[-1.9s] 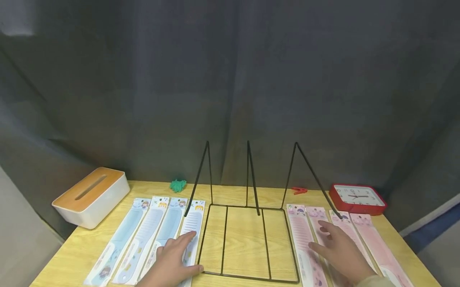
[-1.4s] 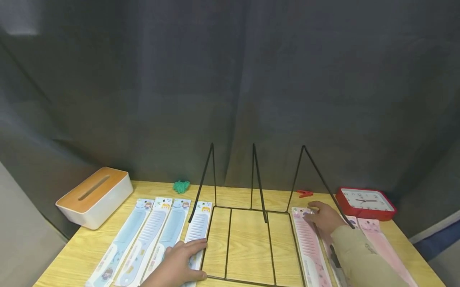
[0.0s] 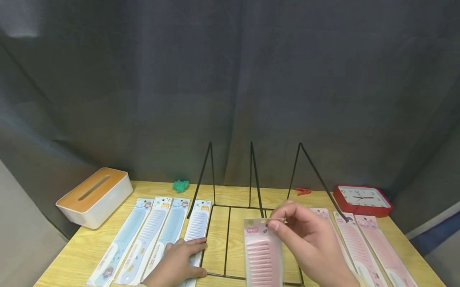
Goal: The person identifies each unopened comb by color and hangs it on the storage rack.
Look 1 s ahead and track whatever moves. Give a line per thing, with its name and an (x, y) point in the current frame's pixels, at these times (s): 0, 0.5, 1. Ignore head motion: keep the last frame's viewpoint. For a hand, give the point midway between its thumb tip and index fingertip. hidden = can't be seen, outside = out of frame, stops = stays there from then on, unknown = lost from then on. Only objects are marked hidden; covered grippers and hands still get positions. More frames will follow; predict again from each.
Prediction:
pink wide-tooth packaged comb: (263, 260) (257, 242) (252, 189)
right hand: (277, 222) (272, 194) (262, 151)

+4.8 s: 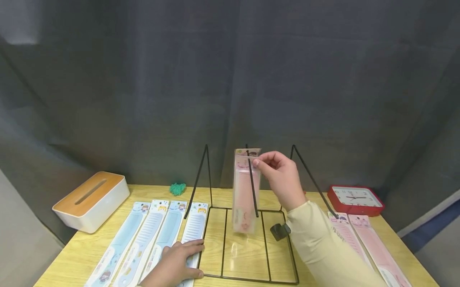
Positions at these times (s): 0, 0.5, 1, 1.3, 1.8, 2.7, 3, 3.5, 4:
pink fine-tooth packaged comb: (246, 195) (244, 187) stops
pink wide-tooth packaged comb: (348, 238) (348, 238) (348, 238) (348, 238) (343, 239) (331, 240) (295, 252) (258, 257) (254, 249)
right hand: (261, 160) (263, 157) (309, 185) (340, 206) (347, 216) (326, 196) (297, 209) (275, 221) (271, 205)

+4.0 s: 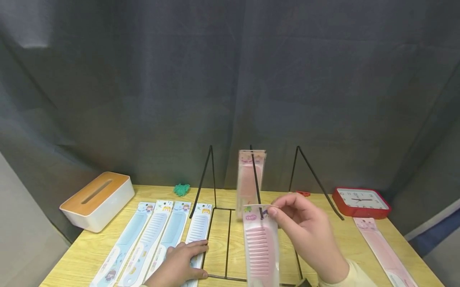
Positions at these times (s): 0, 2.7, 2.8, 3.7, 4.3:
pink wide-tooth packaged comb: (262, 250) (248, 187) stops
pink fine-tooth packaged comb: (384, 252) (366, 243) (366, 241) (286, 257) (260, 253)
right hand: (277, 207) (369, 223) (368, 218) (288, 218) (273, 212)

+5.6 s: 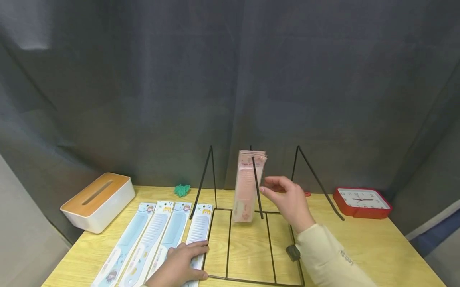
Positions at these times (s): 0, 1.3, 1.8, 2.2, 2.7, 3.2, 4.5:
blue wide-tooth packaged comb: (199, 231) (199, 231) (199, 231) (197, 240) (202, 239) (208, 260) (219, 186)
left hand: (218, 258) (218, 251) (210, 207) (208, 208) (209, 203) (196, 229) (215, 155)
right hand: (268, 183) (296, 260) stops

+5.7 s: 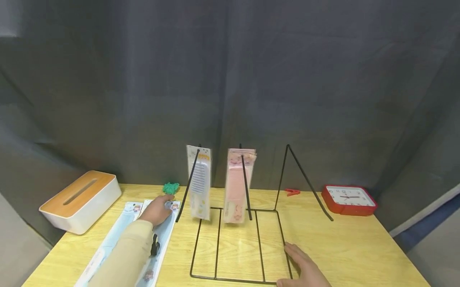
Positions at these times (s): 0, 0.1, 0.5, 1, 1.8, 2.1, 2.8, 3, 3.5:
blue fine-tooth packaged comb: (162, 240) (164, 240) (164, 242) (163, 246) (181, 259) (185, 252) (185, 233) (191, 214) (200, 183)
left hand: (181, 201) (181, 202) (181, 200) (176, 201) (183, 222) (181, 219) (188, 195) (193, 175) (200, 151)

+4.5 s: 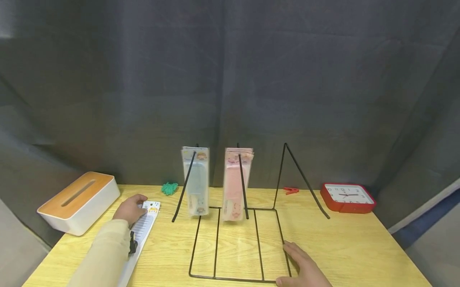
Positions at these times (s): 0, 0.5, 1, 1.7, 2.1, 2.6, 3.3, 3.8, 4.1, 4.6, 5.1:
blue wide-tooth packaged comb: (141, 236) (139, 235) (153, 258) (174, 263) (180, 250) (192, 198) (198, 185) stops
blue fine-tooth packaged comb: hidden hidden hidden hidden hidden hidden (126, 224) (126, 224) (123, 230) (120, 232) (115, 262)
left hand: (156, 203) (160, 191) (159, 213) (171, 218) (181, 200) (195, 157) (166, 175) (139, 204) (140, 209) (137, 208) (150, 210)

